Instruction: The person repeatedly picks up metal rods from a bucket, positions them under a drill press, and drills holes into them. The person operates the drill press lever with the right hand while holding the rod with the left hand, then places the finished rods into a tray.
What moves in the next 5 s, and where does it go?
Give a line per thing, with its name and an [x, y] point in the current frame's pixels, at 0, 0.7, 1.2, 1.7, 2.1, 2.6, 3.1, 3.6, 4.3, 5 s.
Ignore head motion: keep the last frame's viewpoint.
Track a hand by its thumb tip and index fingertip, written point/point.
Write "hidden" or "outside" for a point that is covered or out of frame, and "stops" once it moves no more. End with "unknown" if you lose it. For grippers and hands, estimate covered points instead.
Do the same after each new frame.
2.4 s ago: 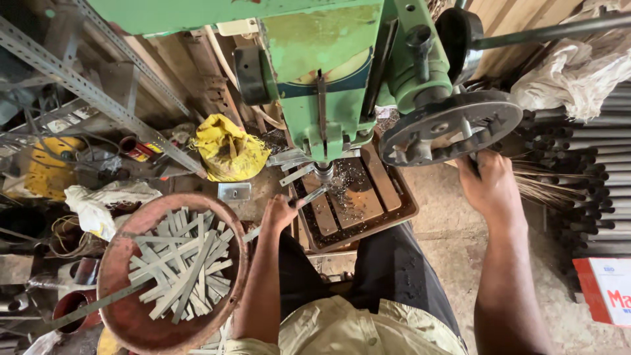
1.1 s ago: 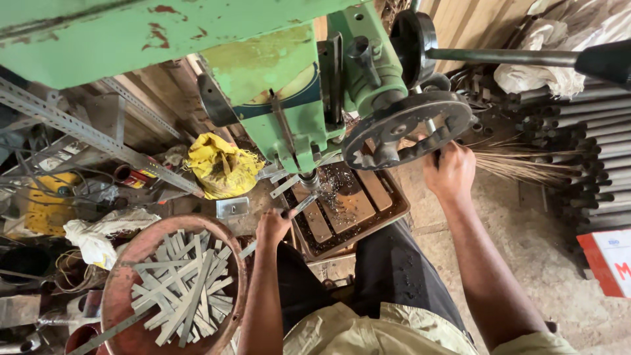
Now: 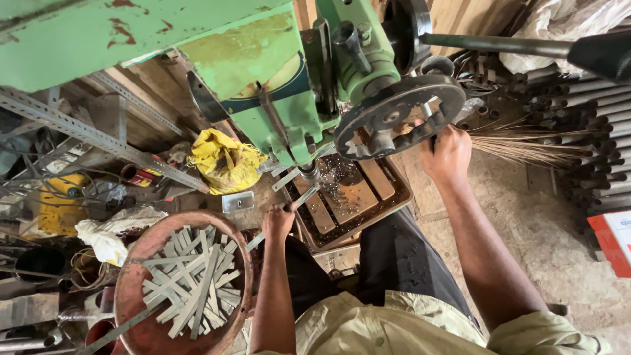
flat metal strip: [283, 216] [282, 216] [283, 215] [288, 221] [281, 234] [255, 213] [245, 209] [268, 216] [275, 210] [276, 200]
drill press feed lever: [424, 39] [423, 42] [428, 45] [428, 20] [428, 18] [425, 26] [443, 18] [442, 28] [433, 35] [452, 28]
left hand: [293, 205]/[278, 211] [290, 206]/[278, 213] [292, 209]/[284, 214] [298, 212]/[291, 217] [284, 236]/[286, 233] [262, 211]/[258, 207] [249, 206]/[243, 209] [274, 213]/[270, 208] [292, 201]/[285, 201] [295, 193]/[286, 193]
right hand: [423, 124]/[427, 128] [417, 123]/[423, 129] [419, 121]/[421, 122] [449, 136]/[466, 156] [443, 134]/[461, 157] [442, 137]/[457, 147] [444, 135]/[457, 145] [440, 141]/[454, 143] [456, 156]/[445, 137] [443, 143]/[450, 145]

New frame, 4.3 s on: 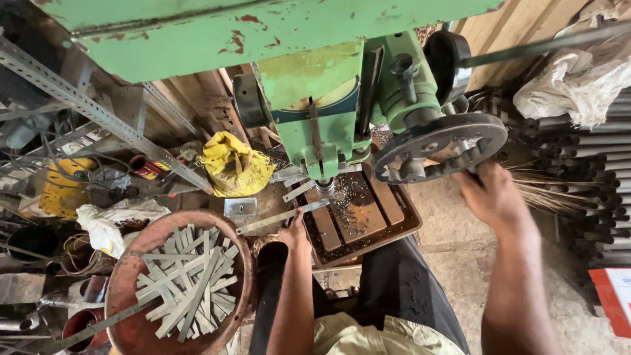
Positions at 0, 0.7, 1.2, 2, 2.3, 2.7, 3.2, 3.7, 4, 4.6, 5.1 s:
drill press feed lever: [463, 63] [484, 59] [471, 61] [479, 69] [477, 67] [481, 72] [469, 74] stops
right hand: [474, 182]/[465, 162] [463, 168]/[470, 171] [466, 172]/[475, 157] [469, 178]/[464, 168] [461, 173]/[462, 165] [451, 158]/[461, 161] [449, 163]/[451, 156] [449, 160]/[450, 153] [448, 160]/[449, 151] [447, 155]/[450, 153] [445, 154]/[449, 153]

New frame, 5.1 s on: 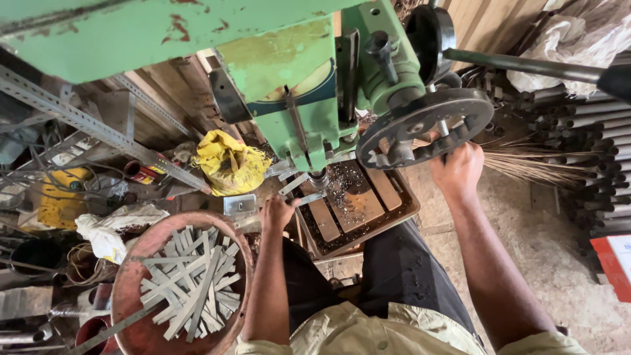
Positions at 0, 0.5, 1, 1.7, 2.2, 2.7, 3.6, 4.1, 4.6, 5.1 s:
flat metal strip: [281, 209] [278, 211] [232, 293] hidden hidden hidden hidden hidden hidden hidden
flat metal strip: [204, 292] [204, 292] [204, 292] [193, 282] [277, 229] [287, 217] stops
drill press feed lever: [448, 53] [448, 53] [450, 48] [452, 42] [452, 39] [453, 36] [455, 48] [459, 53] stops
left hand: [301, 200]/[279, 201] [299, 203]/[282, 212] [246, 278]/[238, 283] [196, 275]/[191, 274] [289, 216]/[279, 224] [297, 211]/[293, 216] stops
right hand: [433, 137]/[437, 136] [439, 147]/[441, 150] [457, 146]/[462, 151] [451, 153]/[462, 156] [448, 148]/[462, 152] [452, 151]/[459, 163] [437, 143]/[449, 132] [437, 141]/[447, 131] [434, 138]/[446, 129] [434, 135]/[438, 127]

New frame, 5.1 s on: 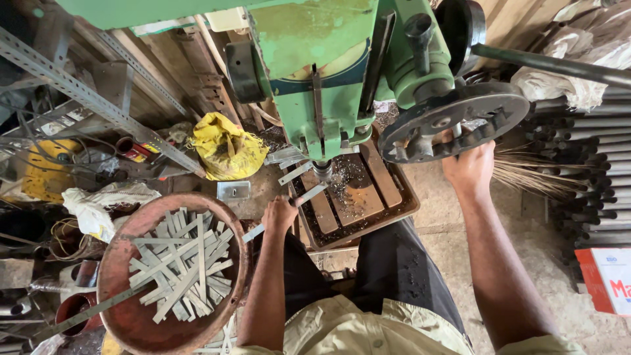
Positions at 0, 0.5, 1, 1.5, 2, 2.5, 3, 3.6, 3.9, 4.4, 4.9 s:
flat metal strip: [285, 211] [284, 210] [283, 210] [264, 212] [274, 205] [282, 206] stops
drill press feed lever: [476, 49] [472, 49] [472, 52] [476, 32] [463, 34] [474, 34] [472, 33] [488, 41] [491, 42] [488, 48] [473, 47]
left hand: [298, 199]/[288, 208] [292, 202]/[287, 208] [296, 196]/[285, 203] [273, 202]/[268, 201] [271, 203]/[257, 200] [285, 204]/[266, 205] [286, 207]/[265, 208] [283, 207]/[271, 206] [282, 205]/[272, 205] [286, 205]/[274, 205] [293, 196]/[280, 193]
right hand: [446, 132]/[451, 124] [443, 131]/[449, 124] [441, 130]/[446, 119] [471, 150]/[483, 173] [456, 150]/[473, 151] [465, 152]/[474, 151] [465, 153]/[469, 145] [467, 152]/[466, 142] [469, 154]/[463, 145] [452, 143]/[464, 129] [446, 138]/[454, 132]

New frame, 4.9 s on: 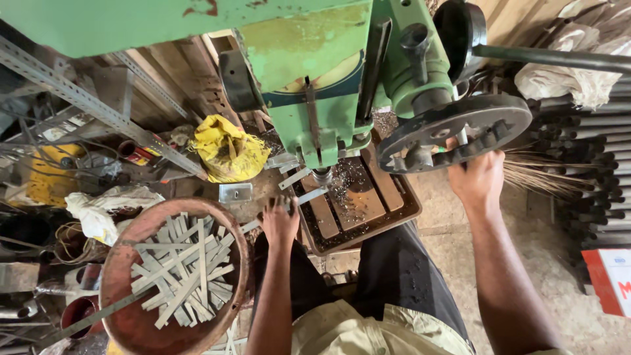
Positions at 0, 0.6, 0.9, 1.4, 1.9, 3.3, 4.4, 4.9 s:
flat metal strip: [202, 261] [202, 261] [202, 261] [202, 261] [202, 261] [211, 248] [282, 218] [283, 214]
drill press feed lever: [477, 50] [474, 55] [470, 56] [470, 55] [465, 53] hidden [474, 38] [475, 41]
left hand: [295, 200]/[282, 197] [300, 200]/[284, 195] [303, 200]/[279, 198] [300, 200]/[274, 197] [300, 198]/[276, 197] [220, 282]/[212, 294] [307, 202]/[288, 211] [309, 200]/[287, 212]
right hand: [450, 142]/[457, 137] [450, 142]/[452, 138] [450, 140]/[452, 134] [452, 140]/[452, 135] [453, 131]/[455, 143] [486, 144]/[486, 164] [473, 149]/[477, 151] [470, 155]/[469, 154]

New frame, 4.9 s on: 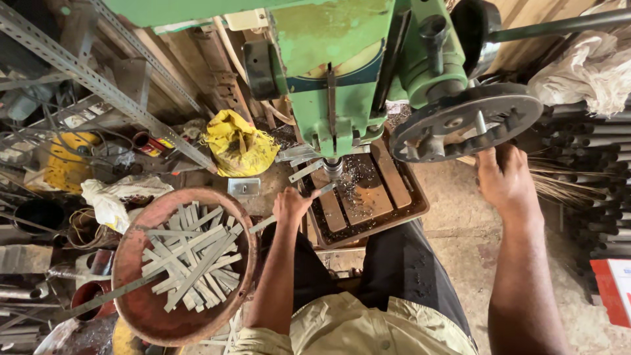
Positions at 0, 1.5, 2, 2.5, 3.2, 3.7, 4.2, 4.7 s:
drill press feed lever: [492, 36] [496, 44] [489, 46] [488, 44] [486, 45] stops
right hand: [483, 150]/[481, 150] [474, 143]/[475, 135] [467, 139]/[478, 136] [467, 135]/[477, 132] [464, 133]/[470, 134] stops

